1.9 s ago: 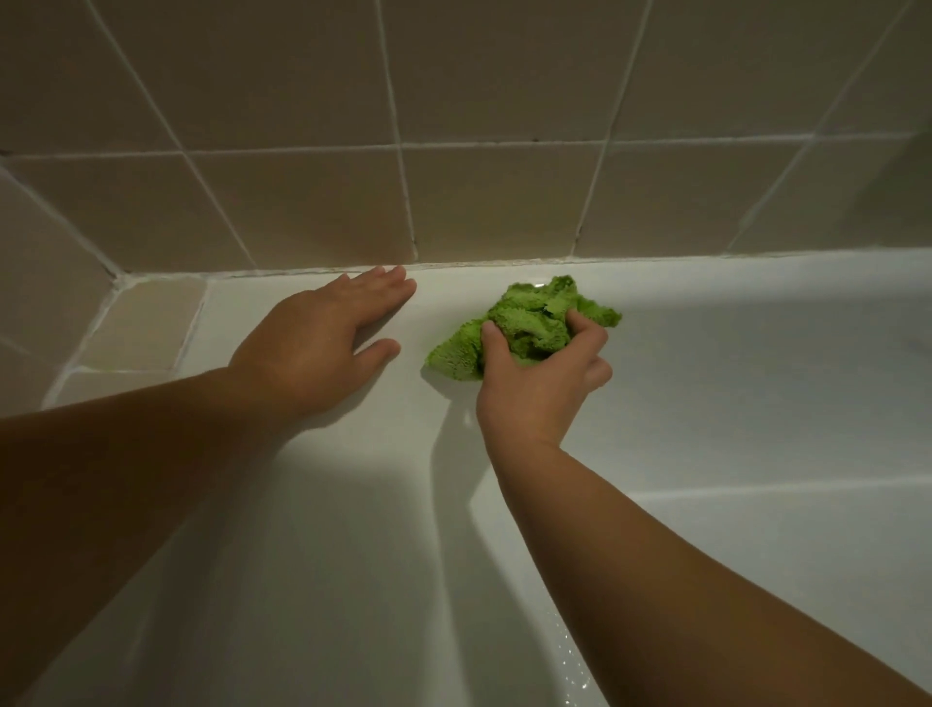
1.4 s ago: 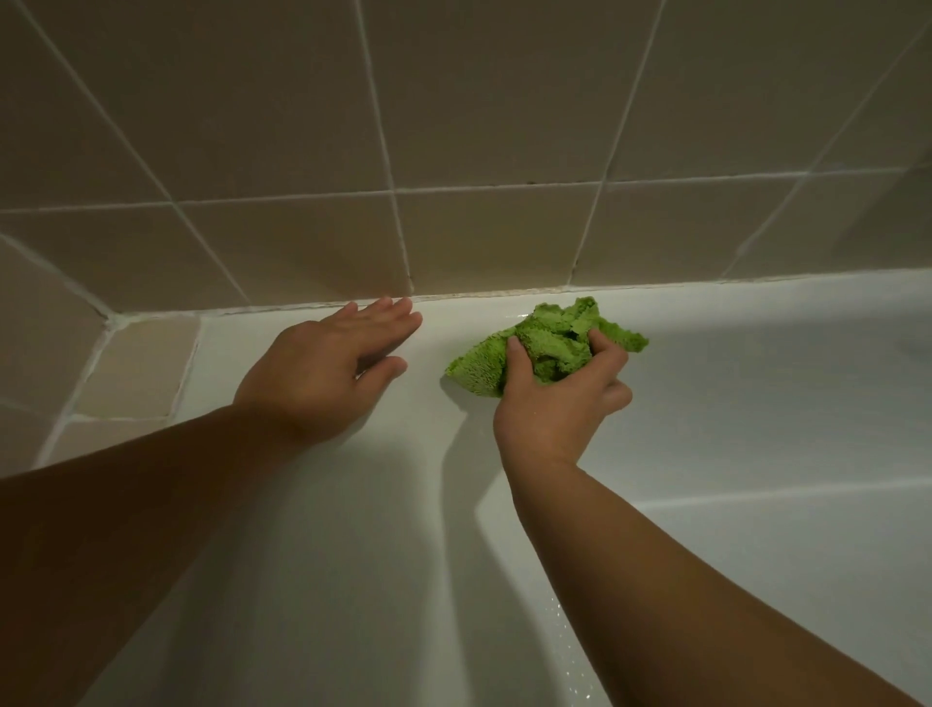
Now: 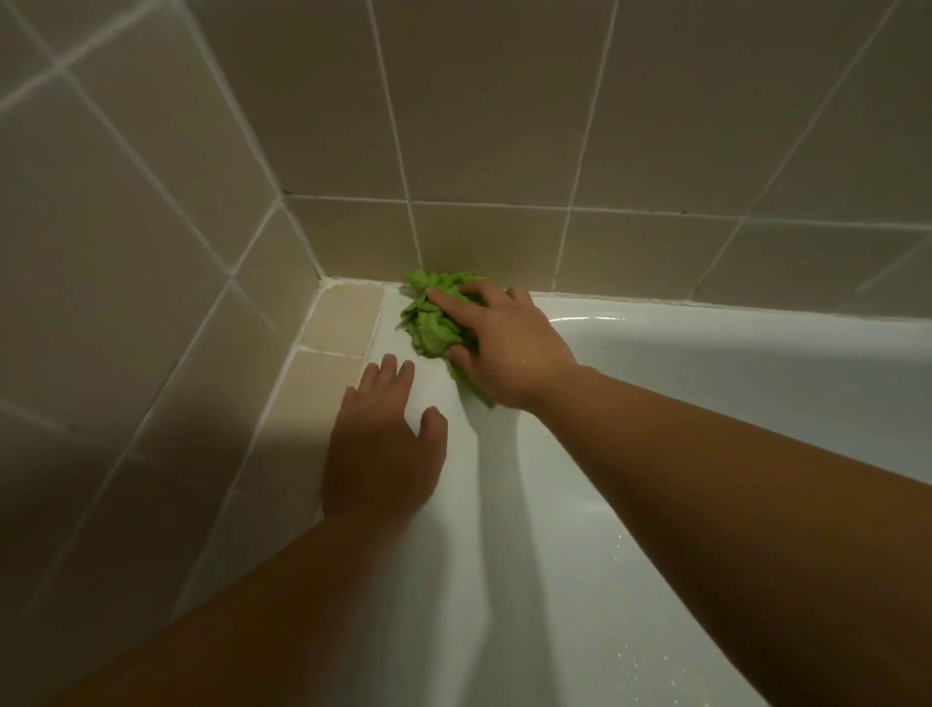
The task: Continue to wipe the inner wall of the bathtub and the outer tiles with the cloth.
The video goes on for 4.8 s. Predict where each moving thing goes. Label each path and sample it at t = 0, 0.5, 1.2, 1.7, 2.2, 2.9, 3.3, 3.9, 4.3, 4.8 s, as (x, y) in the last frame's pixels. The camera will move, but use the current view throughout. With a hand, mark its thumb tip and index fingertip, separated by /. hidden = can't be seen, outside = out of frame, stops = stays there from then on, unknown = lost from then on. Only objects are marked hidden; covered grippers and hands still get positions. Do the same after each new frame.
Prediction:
green cleaning cloth: (441, 318) (406, 353) (567, 323) (669, 328) (891, 339) outside outside outside outside outside
left hand: (423, 420)/(403, 374) (372, 433)/(355, 382) (454, 398)/(423, 338) (569, 363)/(548, 296) (687, 364)/(639, 297) (843, 392)/(807, 313) outside outside outside outside
right hand: (445, 340)/(431, 280) (413, 391)/(391, 331) (576, 359)/(564, 304) (674, 356)/(659, 299) (893, 367)/(891, 310) outside outside outside outside outside

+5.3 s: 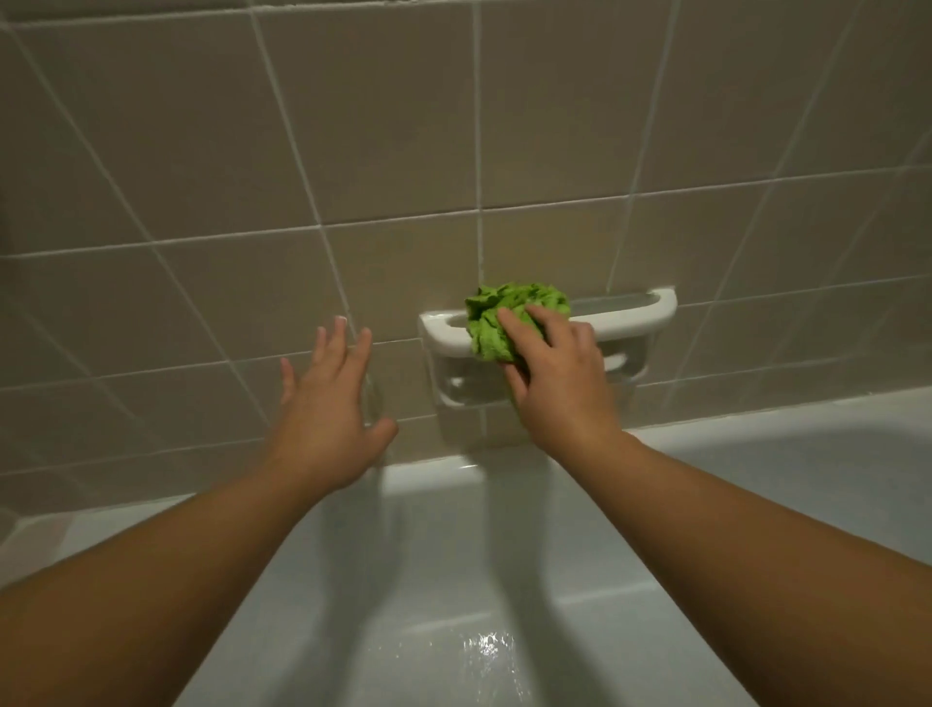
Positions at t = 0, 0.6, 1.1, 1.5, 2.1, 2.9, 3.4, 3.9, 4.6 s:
green cleaning cloth: (513, 321) (416, 456) (288, 555) (237, 554) (241, 547) (309, 549) (364, 560) (348, 592) (405, 593)
left hand: (393, 412)/(361, 320) (296, 514)/(288, 461) (120, 603)/(117, 544) (158, 570)/(142, 514) (186, 547)/(199, 499) (260, 527)/(288, 487) (284, 516)/(309, 484) (296, 514)/(325, 484) (305, 513)/(334, 484)
right hand: (509, 363)/(508, 312) (408, 483)/(415, 442) (274, 578)/(293, 541) (234, 548)/(255, 539) (239, 553)/(259, 542) (305, 554)/(330, 544) (359, 558)/(383, 561) (348, 588)/(370, 588) (395, 600)/(418, 599)

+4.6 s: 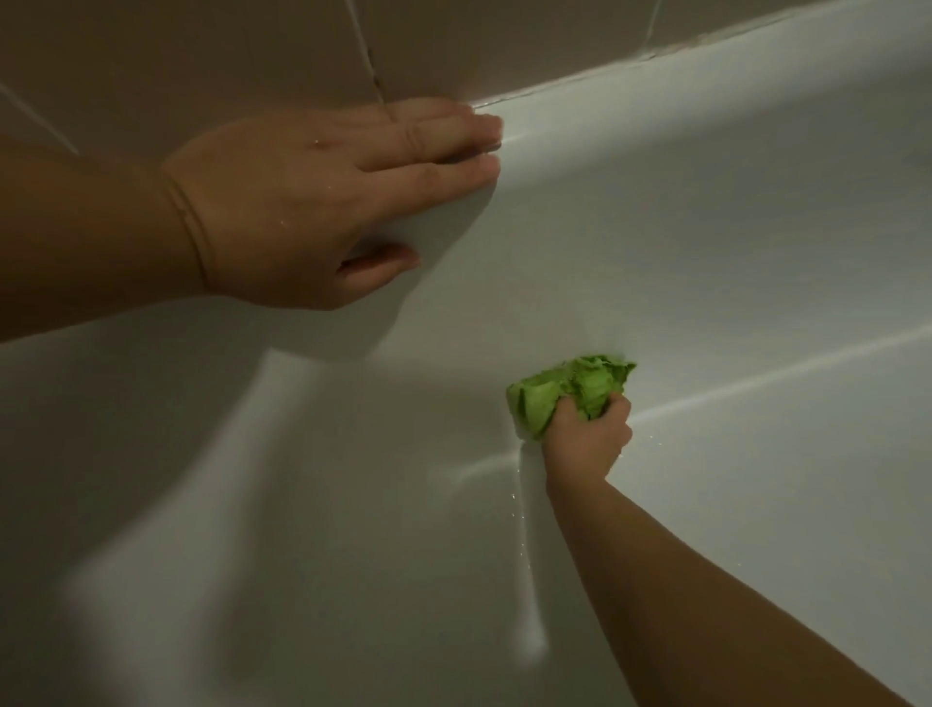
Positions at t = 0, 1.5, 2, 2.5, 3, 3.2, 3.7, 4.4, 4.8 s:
green cleaning cloth: (571, 389) (695, 241) (641, 327) (598, 368) (769, 230) (781, 209) (767, 207) (881, 203) (837, 258)
left hand: (415, 229)/(479, 136) (627, 224)/(662, 67) (664, 212)/(707, 59) (685, 209)/(725, 57) (716, 215)/(753, 50) (734, 220)/(768, 50) (794, 213)/(820, 32) (868, 192)/(902, 3) (881, 177)/outside
right hand: (562, 400)/(592, 395) (686, 251)/(726, 239) (641, 332)/(662, 332) (606, 377)/(629, 368) (775, 238)/(809, 234) (778, 201)/(817, 205) (774, 201)/(807, 199) (891, 197)/(924, 200) (848, 250)/(871, 257)

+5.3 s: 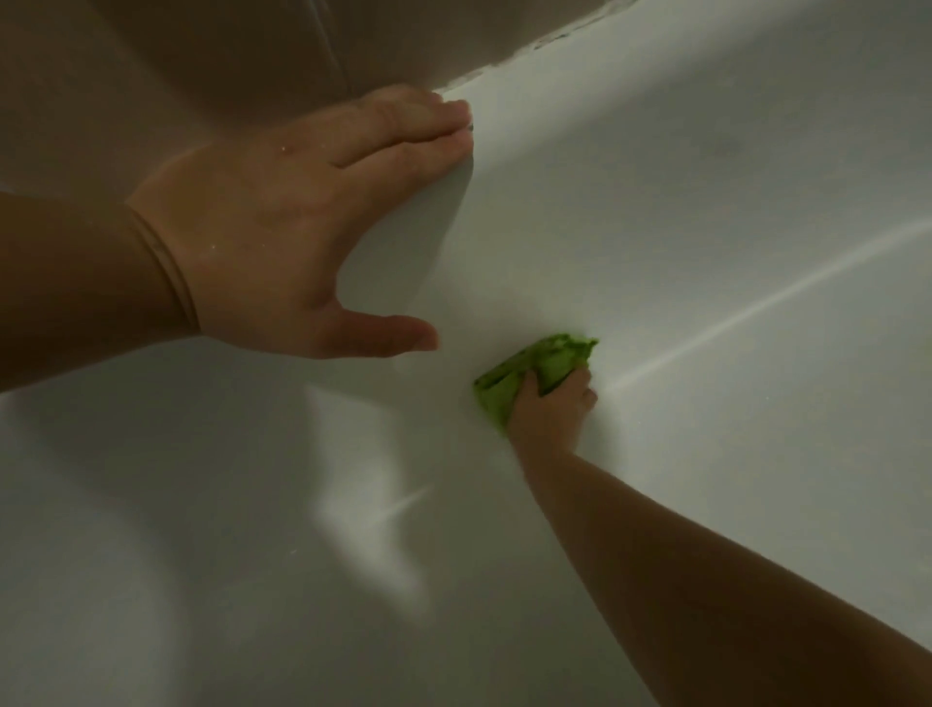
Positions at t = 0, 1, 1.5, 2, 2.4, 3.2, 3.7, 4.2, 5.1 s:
green cleaning cloth: (532, 372) (543, 248) (605, 189) (665, 172) (704, 139) (658, 211) (701, 225) (649, 299) (691, 237)
left hand: (431, 317)/(437, 122) (505, 280)/(514, 92) (529, 277)/(533, 79) (545, 270)/(551, 70) (589, 247)/(589, 53) (664, 203)/(671, 14) (691, 187)/(701, 4) (723, 175)/outside (755, 156)/outside
right hand: (529, 373)/(571, 365) (535, 241)/(576, 233) (607, 174)/(647, 170) (662, 154)/(701, 150) (708, 122)/(746, 117) (668, 207)/(703, 198) (707, 221)/(736, 217) (651, 296)/(671, 295) (699, 219)/(718, 221)

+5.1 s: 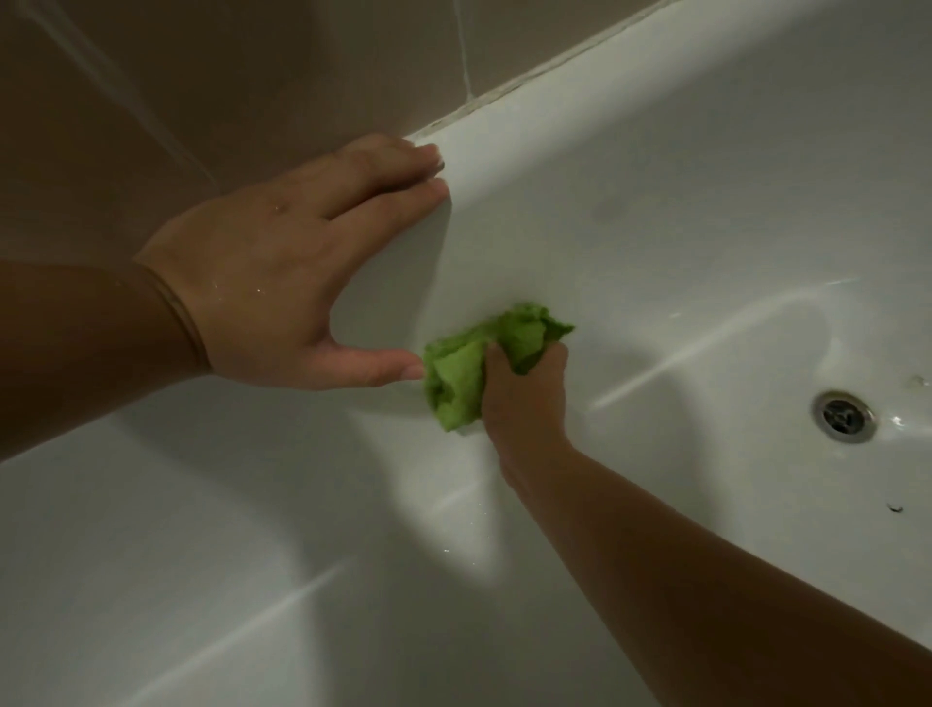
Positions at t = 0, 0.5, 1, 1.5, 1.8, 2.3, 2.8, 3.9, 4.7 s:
green cleaning cloth: (492, 357) (495, 255) (493, 271) (543, 244) (548, 303) (553, 316) (548, 358) (730, 139) (727, 132)
left hand: (422, 346)/(419, 167) (449, 342)/(439, 151) (458, 336)/(451, 147) (498, 311)/(487, 128) (520, 298)/(510, 117) (540, 285)/(530, 104) (559, 270)/(549, 90) (640, 226)/(625, 53) (690, 195)/(667, 30)
right hand: (493, 342)/(522, 337) (487, 254)/(542, 235) (493, 272)/(539, 258) (541, 243)/(590, 226) (542, 294)/(583, 289) (553, 307)/(590, 298) (550, 352)/(581, 347) (731, 128)/(768, 118) (728, 126)/(768, 116)

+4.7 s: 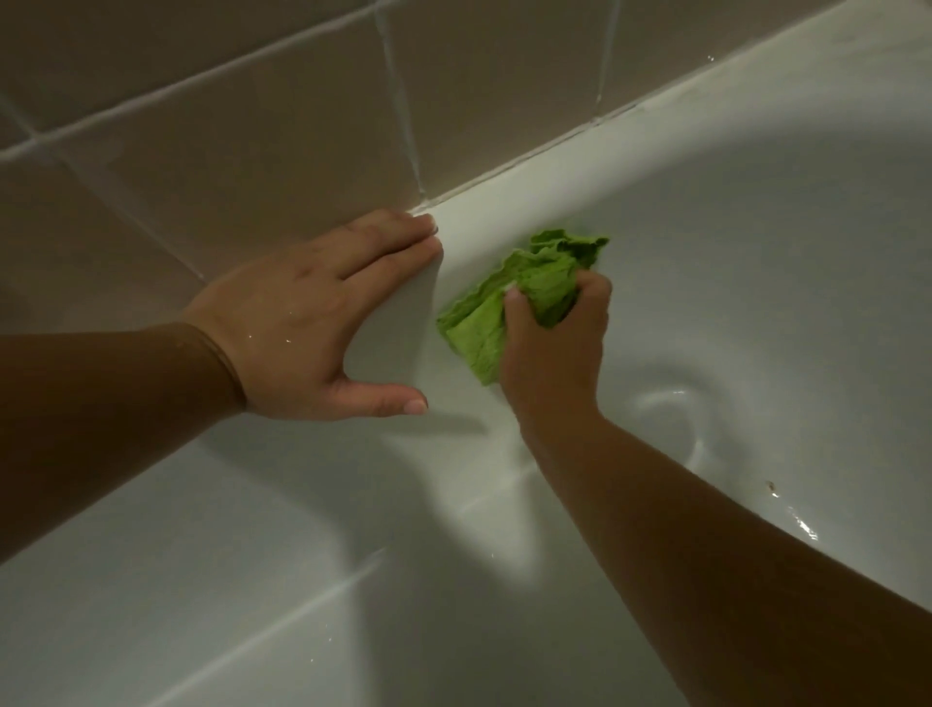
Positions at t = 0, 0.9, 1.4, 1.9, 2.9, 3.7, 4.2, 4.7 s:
green cleaning cloth: (517, 294) (535, 322) (564, 368) (559, 409) (603, 247) (660, 227) (768, 186) (815, 204)
left hand: (425, 387)/(420, 231) (480, 351)/(471, 205) (499, 335)/(490, 198) (509, 329)/(506, 191) (549, 315)/(543, 180) (634, 266)/(617, 138) (662, 251)/(647, 124) (695, 234)/(679, 111)
right hand: (511, 293)/(555, 280) (536, 319)/(572, 308) (562, 363)/(596, 357) (558, 404)/(590, 404) (602, 230)/(639, 221) (668, 209)/(701, 215) (765, 173)/(812, 186) (802, 187)/(854, 208)

